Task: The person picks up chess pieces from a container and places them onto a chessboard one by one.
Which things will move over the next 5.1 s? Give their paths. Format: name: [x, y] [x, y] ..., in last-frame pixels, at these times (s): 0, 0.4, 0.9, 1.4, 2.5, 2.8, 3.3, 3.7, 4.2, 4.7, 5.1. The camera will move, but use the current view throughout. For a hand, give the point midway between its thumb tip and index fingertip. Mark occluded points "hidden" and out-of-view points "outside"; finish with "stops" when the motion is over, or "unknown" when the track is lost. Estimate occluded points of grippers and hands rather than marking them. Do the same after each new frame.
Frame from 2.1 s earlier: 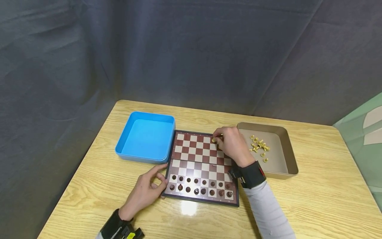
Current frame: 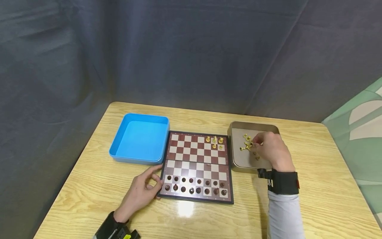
gold chess pawn: [255, 153] [255, 153] [255, 153] [255, 152] [249, 141] [237, 134] [222, 131] [214, 135] [209, 142] [208, 146] [208, 146]
right hand: [258, 145] [259, 152] [260, 153] [260, 153] [254, 139] [243, 132] [229, 131] [220, 134] [214, 138] [212, 142] [211, 143]

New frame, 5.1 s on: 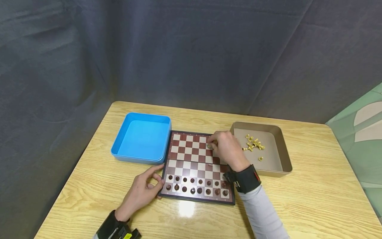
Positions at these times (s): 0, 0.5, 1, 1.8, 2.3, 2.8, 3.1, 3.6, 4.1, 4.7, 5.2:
right hand: [213, 143] [213, 144] [213, 144] [214, 143] [226, 138] [246, 135] [259, 136] [263, 137] [261, 139] [267, 144] [261, 145]

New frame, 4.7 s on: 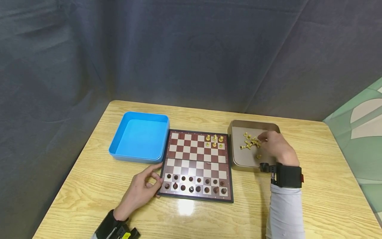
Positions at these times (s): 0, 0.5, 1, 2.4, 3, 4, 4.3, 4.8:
right hand: [265, 142] [259, 143] [256, 148] [251, 147] [252, 147] [250, 155] [252, 156] [250, 145]

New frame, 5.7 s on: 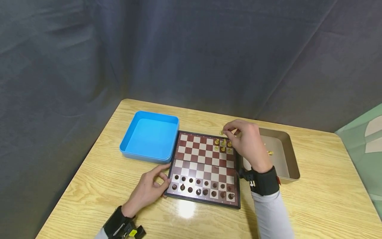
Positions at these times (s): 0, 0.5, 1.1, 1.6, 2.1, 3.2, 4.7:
gold chess queen: [223, 132] [213, 132] [210, 139] stops
right hand: [228, 131] [218, 131] [215, 137] [214, 138] [216, 138] [252, 145] [250, 158]

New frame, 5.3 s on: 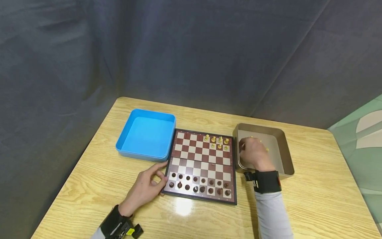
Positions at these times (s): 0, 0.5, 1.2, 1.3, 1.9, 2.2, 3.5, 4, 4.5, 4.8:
gold chess pawn: [242, 147] [234, 133] [213, 136] [212, 137] [207, 143] stops
right hand: [246, 149] [238, 132] [217, 135] [216, 136] [212, 142] [211, 144] [233, 136] [248, 137] [260, 144] [263, 147]

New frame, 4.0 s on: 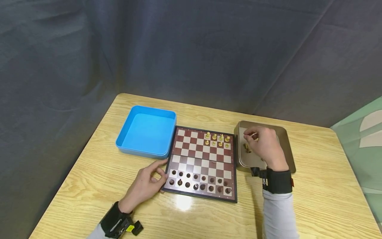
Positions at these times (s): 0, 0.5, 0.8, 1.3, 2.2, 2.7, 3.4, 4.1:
gold chess king: hidden hidden hidden [262, 148] [263, 146] [266, 140] [255, 133] [233, 125]
right hand: [250, 135] [262, 143] [265, 146] [266, 150] [268, 145] [272, 139] [261, 130] [238, 122]

